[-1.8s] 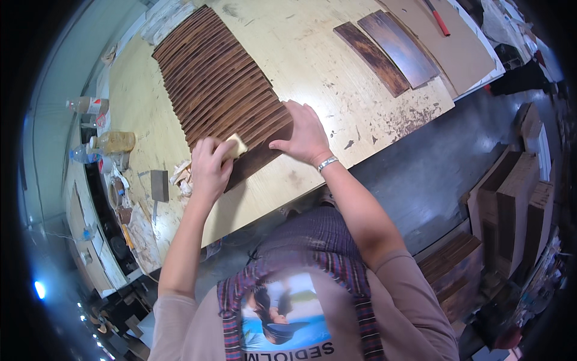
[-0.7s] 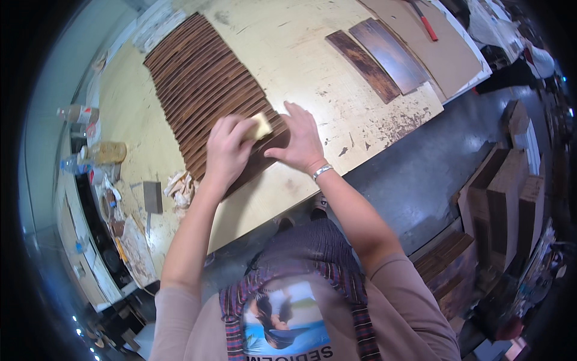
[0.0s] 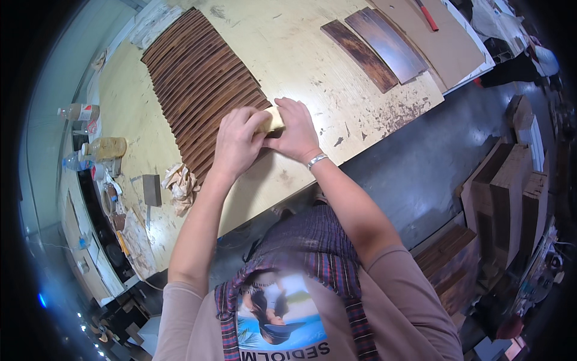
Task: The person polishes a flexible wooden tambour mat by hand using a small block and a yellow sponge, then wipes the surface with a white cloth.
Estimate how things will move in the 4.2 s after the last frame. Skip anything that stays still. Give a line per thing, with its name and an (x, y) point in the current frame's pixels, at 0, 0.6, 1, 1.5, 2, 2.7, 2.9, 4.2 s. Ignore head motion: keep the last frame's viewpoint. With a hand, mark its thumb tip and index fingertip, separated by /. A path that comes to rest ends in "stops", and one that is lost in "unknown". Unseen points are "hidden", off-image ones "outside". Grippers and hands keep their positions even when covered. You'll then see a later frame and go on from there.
yellow sanding sponge: (271, 119) (189, 179) (175, 161) (274, 119) (218, 167) (187, 121) (203, 129) (222, 83)
left hand: (254, 133)/(258, 118) (189, 187)/(185, 175) (183, 165)/(174, 158) (263, 140)/(264, 122) (208, 185)/(199, 172) (190, 131)/(179, 122) (199, 141)/(198, 124) (213, 94)/(219, 76)
right hand: (263, 143)/(279, 106) (266, 141)/(282, 104) (268, 141)/(284, 103) (264, 143)/(277, 109) (266, 142)/(280, 105) (272, 143)/(284, 103) (275, 142)/(287, 103) (268, 85)/(265, 61)

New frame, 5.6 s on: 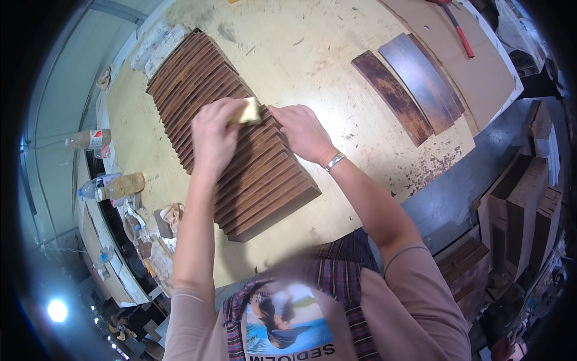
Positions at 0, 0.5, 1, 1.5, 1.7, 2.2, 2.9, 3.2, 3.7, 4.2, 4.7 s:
yellow sanding sponge: (248, 111) (255, 114) (231, 95) (203, 119) (206, 111) (195, 152) (184, 148) (164, 193) (215, 84) (192, 105) (156, 123)
left hand: (227, 125)/(237, 113) (232, 125)/(242, 111) (215, 103)/(225, 90) (188, 119)/(200, 108) (188, 122)/(201, 107) (179, 166)/(185, 149) (177, 165)/(182, 147) (163, 200)/(160, 183) (201, 100)/(210, 78) (181, 116)/(189, 99) (161, 129)/(158, 116)
right hand: (284, 129)/(272, 107) (286, 129)/(271, 108) (288, 130)/(273, 108) (292, 129)/(276, 107) (291, 130)/(275, 106) (292, 129)/(277, 109) (292, 130)/(276, 109) (293, 128)/(280, 111) (243, 73)/(240, 66) (248, 77)/(241, 68) (252, 75)/(244, 63)

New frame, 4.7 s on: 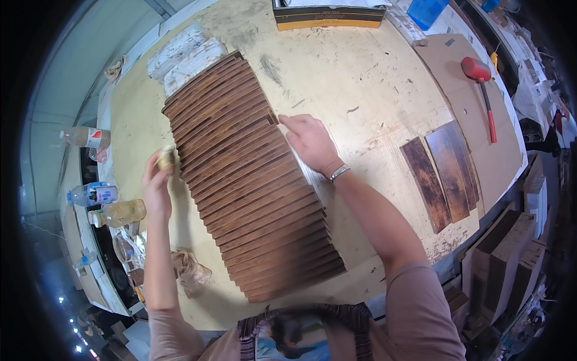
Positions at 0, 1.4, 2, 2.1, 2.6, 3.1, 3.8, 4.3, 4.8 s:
yellow sanding sponge: (167, 160) (257, 93) (179, 147) (156, 156) (186, 100) (246, 86) (233, 69) (204, 62) (233, 53)
left hand: (173, 169)/(170, 150) (238, 107)/(246, 88) (172, 155)/(176, 137) (155, 161)/(152, 145) (187, 109)/(184, 95) (227, 90)/(230, 76) (220, 75)/(217, 64) (213, 68)/(204, 60) (230, 60)/(220, 52)
right hand: (290, 133)/(282, 115) (272, 123)/(270, 110) (273, 122)/(271, 110) (274, 122)/(272, 108) (275, 119)/(270, 99) (273, 121)/(270, 102) (274, 121)/(270, 102) (278, 121)/(273, 101) (279, 121)/(274, 102)

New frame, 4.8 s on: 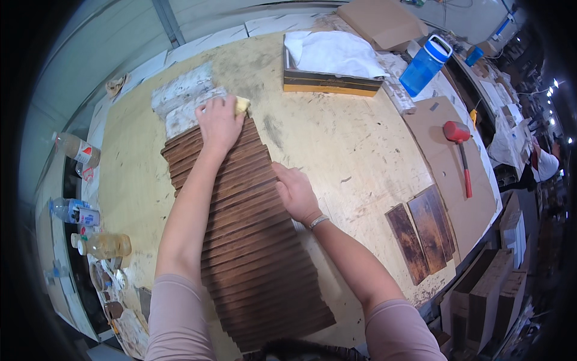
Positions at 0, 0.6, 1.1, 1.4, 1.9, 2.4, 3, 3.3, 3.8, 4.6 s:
yellow sanding sponge: (241, 106) (147, 165) (162, 152) (162, 142) (148, 150) (227, 121) (240, 106) (233, 113) (236, 136) (248, 127)
brown wooden slat mat: (245, 226) (245, 226) (238, 218) stops
left hand: (237, 113)/(229, 102) (142, 171)/(144, 167) (158, 158)/(161, 150) (161, 146)/(161, 140) (158, 147)/(150, 143) (215, 130)/(209, 118) (236, 119)/(234, 105) (227, 121)/(236, 110) (212, 138)/(226, 126) (235, 137)/(237, 120)
right hand: (278, 183)/(275, 164) (290, 140)/(285, 133) (254, 112)/(252, 107) (253, 110)/(252, 107) (250, 111)/(248, 112) (253, 112)/(249, 115) (265, 122)/(262, 118) (262, 139)/(259, 130) stops

